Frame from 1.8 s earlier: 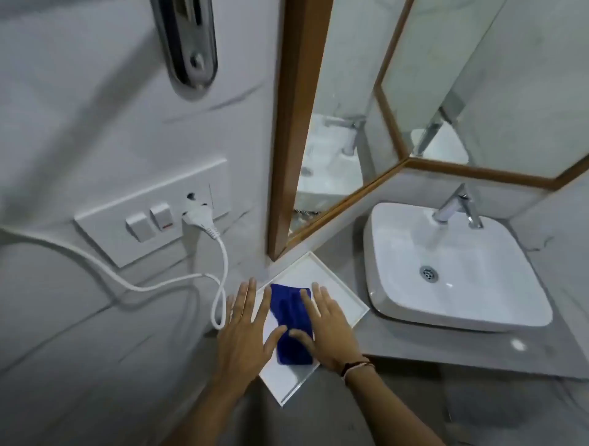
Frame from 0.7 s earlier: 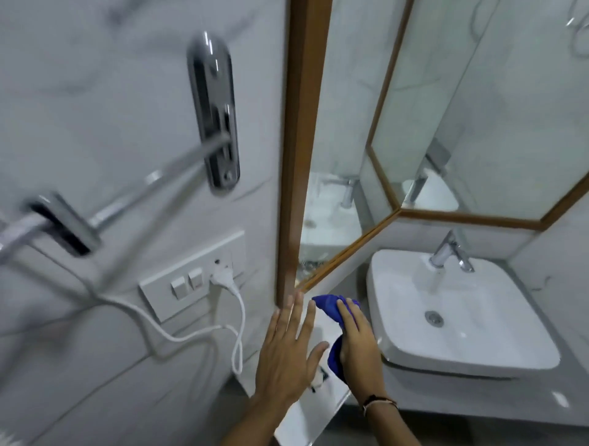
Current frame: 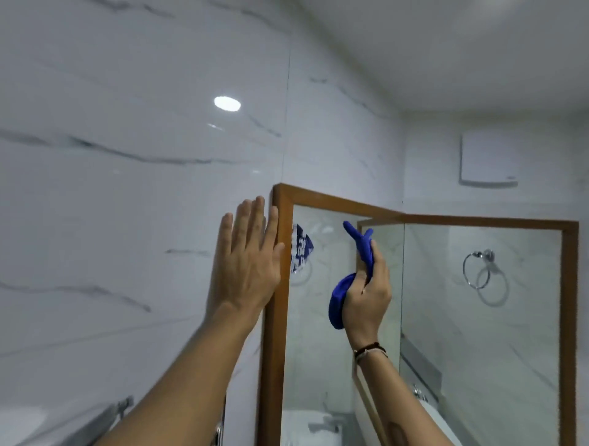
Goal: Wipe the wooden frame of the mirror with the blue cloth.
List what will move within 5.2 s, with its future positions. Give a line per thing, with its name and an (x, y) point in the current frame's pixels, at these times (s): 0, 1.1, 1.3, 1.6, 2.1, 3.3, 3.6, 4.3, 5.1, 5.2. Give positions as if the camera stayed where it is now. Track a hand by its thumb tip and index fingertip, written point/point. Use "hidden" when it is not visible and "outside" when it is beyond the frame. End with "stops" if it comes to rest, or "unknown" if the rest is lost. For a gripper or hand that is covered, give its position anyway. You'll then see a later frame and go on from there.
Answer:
blue cloth: (354, 274) (307, 238) (299, 275) (299, 238) (296, 253) (292, 336) (295, 330) (290, 334) (290, 408) (290, 394)
left hand: (280, 242)/(264, 203) (279, 239)/(268, 203) (280, 240)/(267, 203) (278, 241)/(266, 205) (278, 243)/(267, 207) (276, 286)/(266, 251) (275, 296)/(265, 263) (274, 301)/(265, 269) (265, 415)/(255, 382) (264, 428)/(253, 396)
right hand: (363, 266)/(373, 242) (306, 235)/(314, 214) (297, 283)/(302, 255) (297, 242)/(304, 218) (294, 270)/(300, 243) (289, 350)/(296, 320) (293, 333)/(302, 305) (287, 348)/(294, 318) (285, 411)/(292, 378) (287, 402)/(295, 371)

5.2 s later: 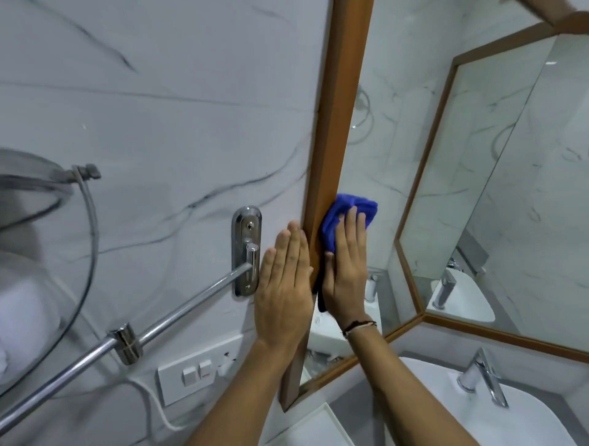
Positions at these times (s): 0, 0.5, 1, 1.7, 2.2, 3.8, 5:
blue cloth: (337, 235) (329, 270) (326, 281) (312, 350) (315, 338) (336, 358) (303, 381)
left hand: (304, 261)/(294, 229) (298, 291)/(292, 260) (297, 291)/(292, 261) (291, 344)/(286, 314) (288, 352)/(283, 324) (289, 363)/(284, 335) (292, 368)/(285, 336)
right hand: (332, 243)/(346, 213) (319, 290)/(332, 262) (317, 293)/(331, 264) (309, 358)/(317, 334) (308, 355)/(319, 333) (354, 348)/(359, 344) (302, 389)/(309, 366)

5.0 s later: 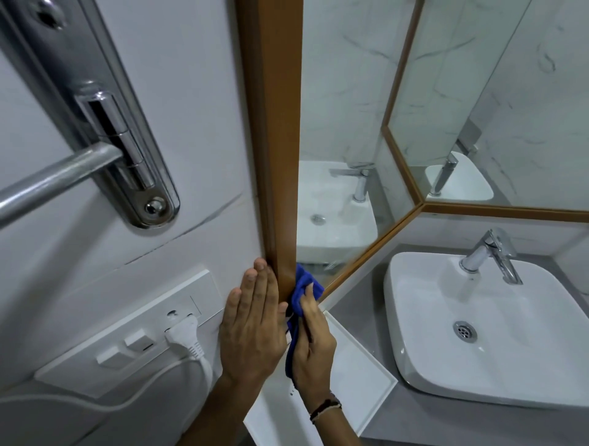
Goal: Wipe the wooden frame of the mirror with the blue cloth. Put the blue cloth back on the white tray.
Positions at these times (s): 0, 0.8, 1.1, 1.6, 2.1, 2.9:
blue cloth: (298, 308) (325, 296) (301, 309) (313, 281) (344, 269) (303, 392)
left hand: (281, 302)/(263, 266) (282, 301)/(263, 266) (281, 301)/(261, 265) (286, 302)/(263, 266) (284, 300)/(263, 263) (293, 400)/(273, 389)
right hand: (298, 317)/(303, 291) (339, 282)/(340, 268) (310, 306)/(307, 286) (314, 290)/(330, 277) (368, 259)/(369, 243) (299, 387)/(309, 351)

